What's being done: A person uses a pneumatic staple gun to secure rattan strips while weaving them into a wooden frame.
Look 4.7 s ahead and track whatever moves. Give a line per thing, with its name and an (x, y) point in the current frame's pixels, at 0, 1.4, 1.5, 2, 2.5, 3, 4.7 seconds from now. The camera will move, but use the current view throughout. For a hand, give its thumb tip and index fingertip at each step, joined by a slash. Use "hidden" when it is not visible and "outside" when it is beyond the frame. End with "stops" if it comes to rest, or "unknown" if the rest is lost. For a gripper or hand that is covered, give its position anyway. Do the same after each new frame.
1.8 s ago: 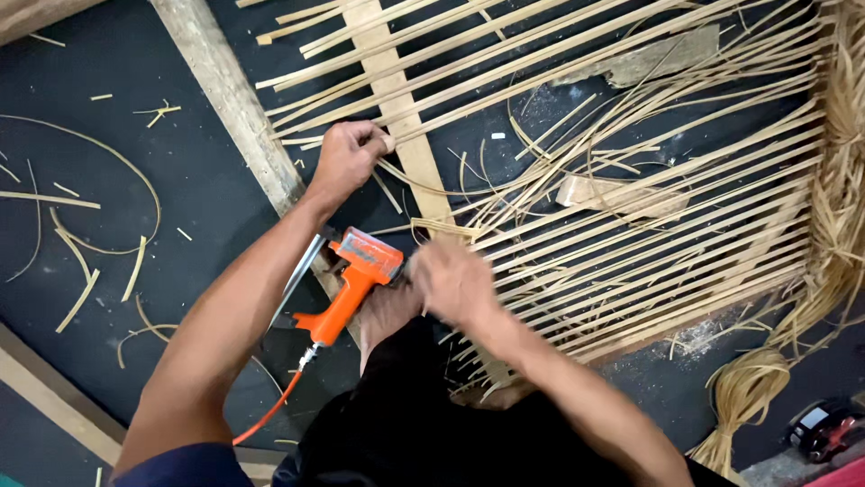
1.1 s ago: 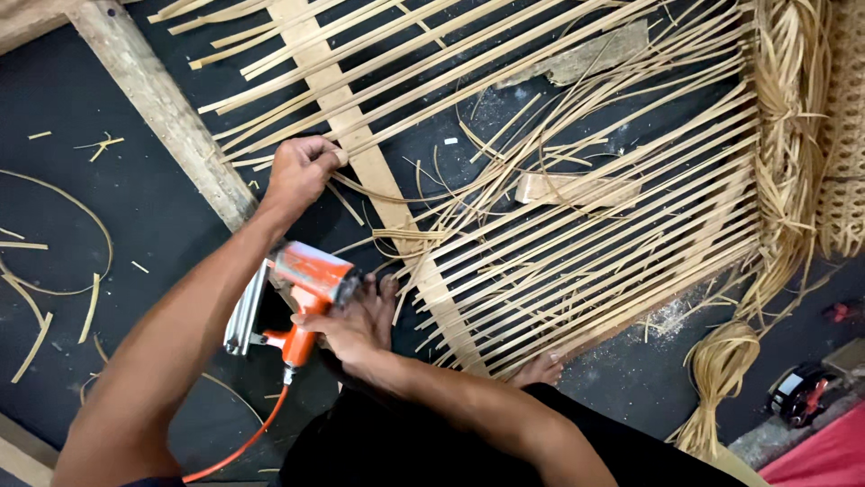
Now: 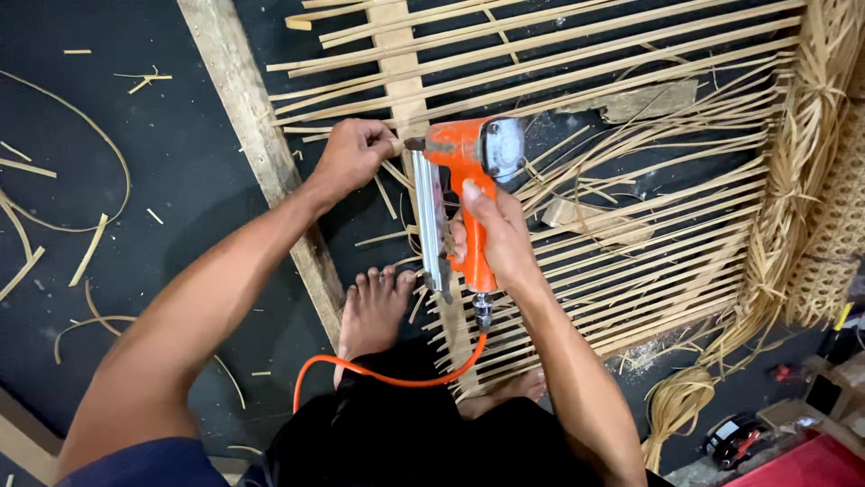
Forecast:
orange pneumatic staple gun: (462, 189) (451, 191) (450, 192) (464, 199) (456, 200) (436, 210) (302, 307)
left hand: (395, 149)/(400, 150) (396, 152)/(399, 154) (395, 150)/(399, 154) (394, 150)/(396, 152) (393, 149)/(395, 152) (381, 150)/(383, 157) (514, 44)/(475, 3)
right hand: (468, 182)/(456, 198) (440, 189)/(435, 205) (438, 187)/(431, 205) (463, 189)/(454, 215) (448, 192)/(441, 217) (420, 220)/(424, 238) (764, 68)/(778, 55)

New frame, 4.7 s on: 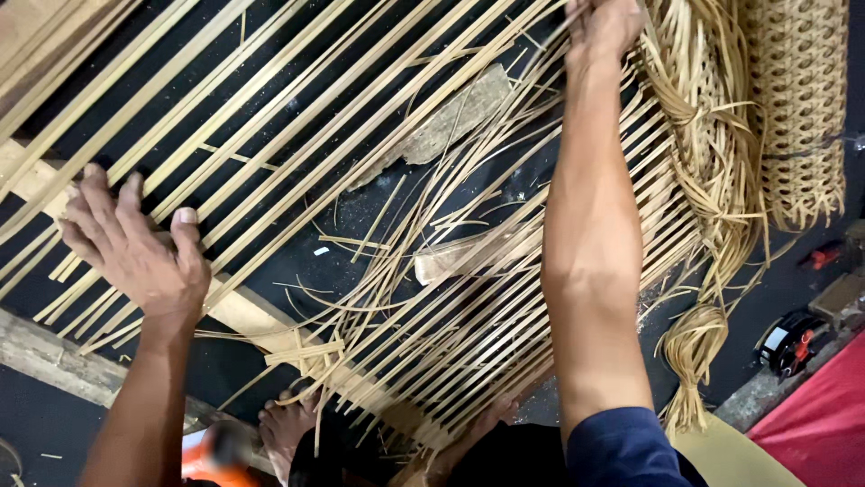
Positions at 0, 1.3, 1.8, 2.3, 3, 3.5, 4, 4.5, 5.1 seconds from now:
small rattan spacer jig: (305, 357) (305, 357) (296, 401) (271, 385) (248, 283) (244, 279) (227, 291) (223, 296) (222, 302)
pair of long rattan strips: (466, 156) (356, 269) (327, 249) (324, 240) (325, 240) (313, 244) (303, 252) (300, 254) (310, 247)
left hand: (181, 211)/(135, 173) (272, 359)/(290, 343) (212, 357)/(223, 362) (207, 350)/(217, 350) (208, 346)/(217, 346) (205, 343)/(213, 342) (203, 342)/(211, 342) (201, 343)/(210, 341) (205, 339)/(214, 336)
right hand: outside (248, 370)/(248, 359) (259, 412)/(242, 388) (255, 445)/(254, 427) (229, 323)/(234, 314) (211, 325)/(232, 305) (195, 336)/(219, 317) (198, 338)/(218, 321) (204, 330)/(219, 317)

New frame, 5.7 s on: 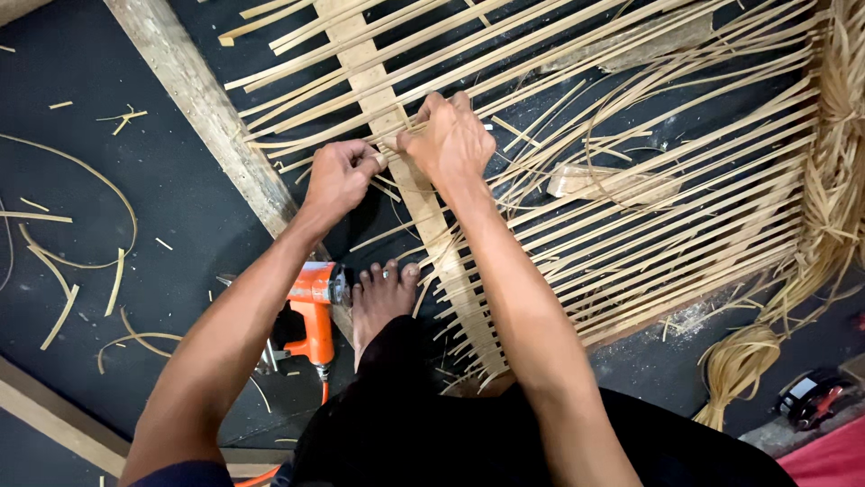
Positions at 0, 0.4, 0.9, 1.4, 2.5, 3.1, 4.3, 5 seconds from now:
orange pneumatic staple gun: (312, 308) (312, 308) (311, 307) (304, 317) (451, 194) (447, 188) (450, 201) (438, 218)
small rattan spacer jig: (400, 135) (437, 123) stops
pair of long rattan strips: (534, 92) (538, 93) (541, 84) (544, 81) (558, 76) (554, 70) (560, 77) (562, 72)
left hand: (377, 164)/(382, 164) (380, 161)/(382, 165) (380, 163)/(384, 162) (382, 162)/(387, 163) (383, 159)/(390, 159) (384, 159)/(390, 160) (383, 162)/(387, 163) (195, 113)/(194, 97)
right hand: (400, 143)/(423, 131) (401, 208)/(417, 196) (309, 325)/(347, 298) (296, 360)/(313, 306) (431, 229)/(438, 238) (428, 224)/(431, 231) (429, 234)/(433, 246) (436, 238)/(429, 252)

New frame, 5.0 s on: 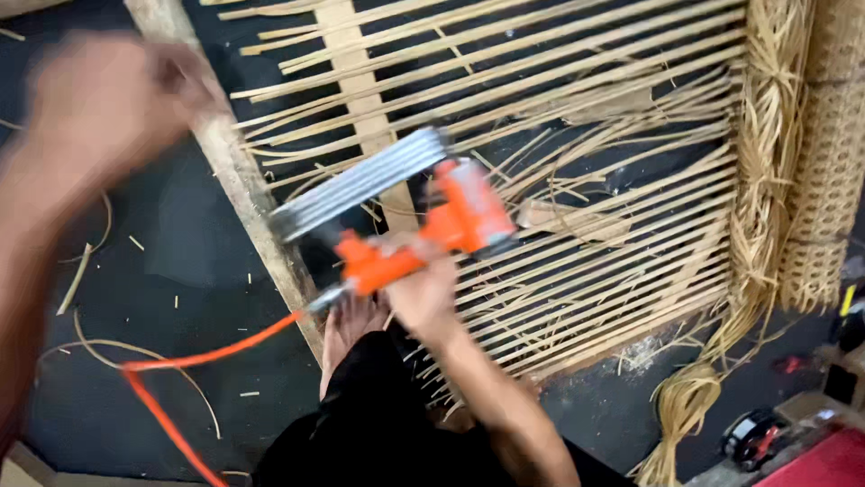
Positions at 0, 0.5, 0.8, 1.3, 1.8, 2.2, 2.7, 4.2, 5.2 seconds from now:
orange pneumatic staple gun: (412, 230) (263, 355) (250, 331) stops
small rattan spacer jig: (417, 151) (417, 151) (417, 151) (417, 151) (417, 151) (417, 151) (417, 151) (439, 201) (414, 200)
pair of long rattan strips: hidden hidden hidden (591, 152) (600, 153) (609, 155) (601, 165) (522, 134) (524, 143)
left hand: (194, 109)/(195, 96) (461, 106)/(429, 59) (467, 104)/(433, 56) (476, 99)/(445, 68) (470, 100)/(443, 75) (470, 97)/(446, 62) (504, 220)/(500, 213) (359, 171)/(358, 181) (362, 197)/(367, 198)
right hand: (410, 244)/(404, 257) (276, 348)/(279, 361) (710, 107)/(703, 107) (747, 70)/(729, 70) unknown

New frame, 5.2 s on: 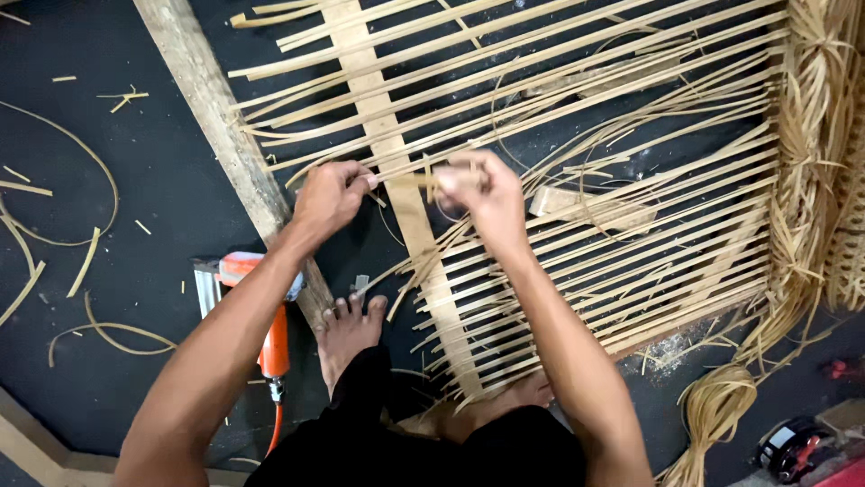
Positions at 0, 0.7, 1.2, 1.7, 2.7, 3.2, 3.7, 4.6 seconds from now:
orange pneumatic staple gun: (257, 308) (257, 308) (257, 308) (257, 308) (257, 308) (257, 308) (256, 306) (487, 264)
small rattan spacer jig: (423, 179) (412, 180) (430, 182) (397, 161) (399, 156) (427, 147) stops
pair of long rattan strips: (541, 119) (533, 122) (535, 123) (527, 120) (523, 121) (529, 127) (538, 126) (547, 121)
right hand: (439, 181)/(450, 165) (428, 175)/(422, 170) (430, 190)/(441, 171) (403, 166)/(411, 145) (401, 159)/(414, 135) (366, 258)/(377, 245) (253, 342)/(267, 318) (441, 292)/(448, 280)

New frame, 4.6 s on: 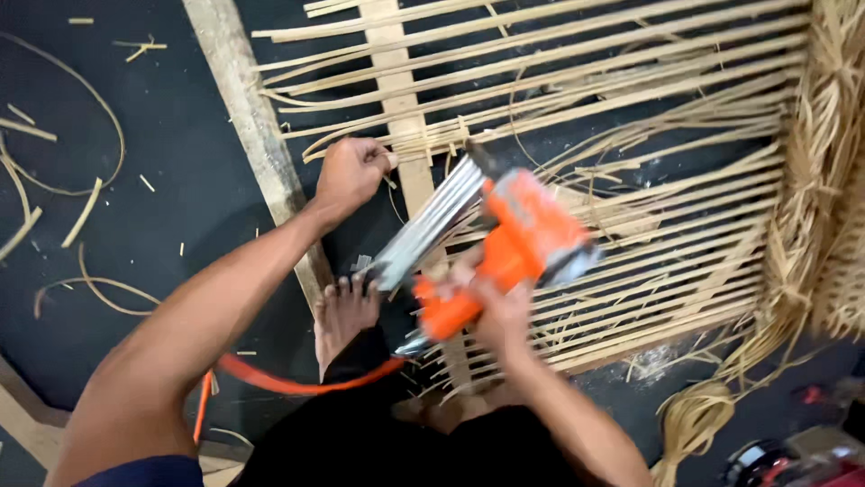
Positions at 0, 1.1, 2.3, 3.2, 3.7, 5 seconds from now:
orange pneumatic staple gun: (497, 250) (444, 181) (452, 177) (447, 190) (436, 186) (443, 196)
pair of long rattan strips: (568, 116) (547, 114) stops
right hand: (452, 272)/(458, 261) (437, 204)/(438, 223) (441, 204)/(443, 220) (440, 219)/(439, 235) (430, 214)/(429, 229) (439, 220)/(435, 243)

